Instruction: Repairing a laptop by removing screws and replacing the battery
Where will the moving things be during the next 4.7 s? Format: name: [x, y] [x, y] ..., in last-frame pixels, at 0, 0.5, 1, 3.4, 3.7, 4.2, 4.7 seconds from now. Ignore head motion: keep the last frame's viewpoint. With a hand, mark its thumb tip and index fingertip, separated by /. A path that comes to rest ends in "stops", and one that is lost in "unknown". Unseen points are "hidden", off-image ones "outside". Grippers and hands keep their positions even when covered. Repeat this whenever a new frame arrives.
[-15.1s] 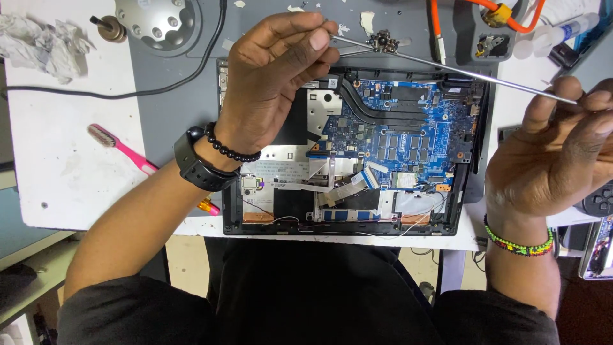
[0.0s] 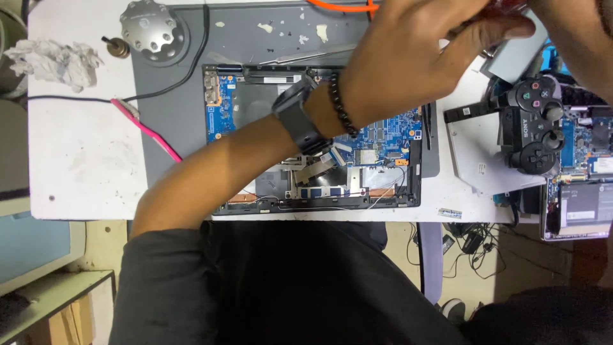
long screwdriver with red handle: [503, 8] [488, 25] hidden hidden [427, 60] [490, 30] [450, 25]
left hand: [516, 39]/[506, 12] [486, 15]/[486, 27] [493, 9]/[501, 27] [515, 11]/[516, 22] [512, 12]/[480, 44] [292, 88]/[296, 65] [271, 77]/[278, 67]

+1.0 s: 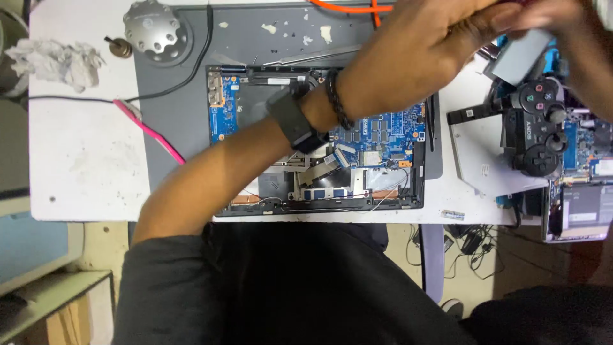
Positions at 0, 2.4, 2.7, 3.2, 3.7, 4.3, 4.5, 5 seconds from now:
long screwdriver with red handle: hidden hidden [430, 70] [493, 40] [453, 34] [405, 27] [396, 34] [394, 47]
left hand: [500, 24]/[507, 42] [522, 26]/[521, 36] [520, 29]/[485, 57] [294, 93]/[298, 71] [272, 82]/[280, 72] [280, 84]/[278, 67] [276, 88]/[279, 66] [260, 85]/[278, 69]
right hand: [546, 20]/[516, 33] [571, 14]/[544, 26] outside/[515, 12] [571, 18]/[543, 12] unknown

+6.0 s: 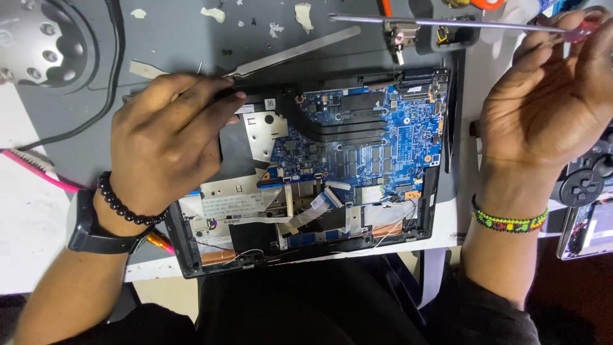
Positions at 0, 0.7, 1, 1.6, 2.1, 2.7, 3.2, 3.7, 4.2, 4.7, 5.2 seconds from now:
long screwdriver with red handle: [488, 25] [474, 34] [483, 30] [479, 22] [445, 25] [413, 32] [390, 26] [406, 28] [386, 42] [391, 39] outside
left hand: [218, 97]/[241, 99] [239, 103]/[240, 97] [234, 105]/[239, 97] [235, 106]/[242, 101] [241, 106]/[244, 99] [222, 115]/[248, 116] [211, 117]/[230, 121] [252, 147]/[247, 139] [308, 228]/[308, 188] [281, 176]/[276, 163] [114, 74]/[117, 25]
right hand: [603, 40]/[592, 16] [588, 36]/[578, 21] [593, 37]/[581, 21] outside/[610, 21] [596, 31]/[580, 19] [540, 41]/[529, 35] [488, 58]/[489, 51] [462, 80]/[467, 65] [443, 88]/[449, 81] [435, 103]/[446, 85] [456, 66]/[460, 44]

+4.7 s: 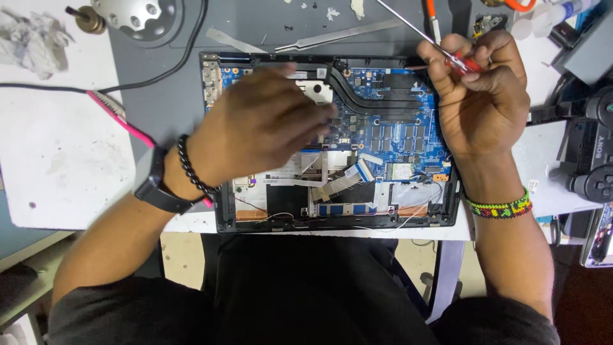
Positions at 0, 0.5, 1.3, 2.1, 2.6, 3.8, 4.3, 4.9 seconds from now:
long screwdriver with red handle: [426, 37] [406, 11] [382, 25] [342, 6] [323, 9] [325, 19] stops
left hand: [327, 129]/[326, 114] [217, 13]/outside [227, 11]/[237, 8] [217, 2]/[220, 5] [195, 6]/[212, 23] [206, 22]/[215, 21] outside/[202, 7] outside
right hand: [468, 81]/[479, 64] [487, 54]/[491, 36] [465, 55]/[467, 28] [396, 16]/[402, 3] [401, 21]/[384, 14] [421, 12]/[412, 3] outside outside

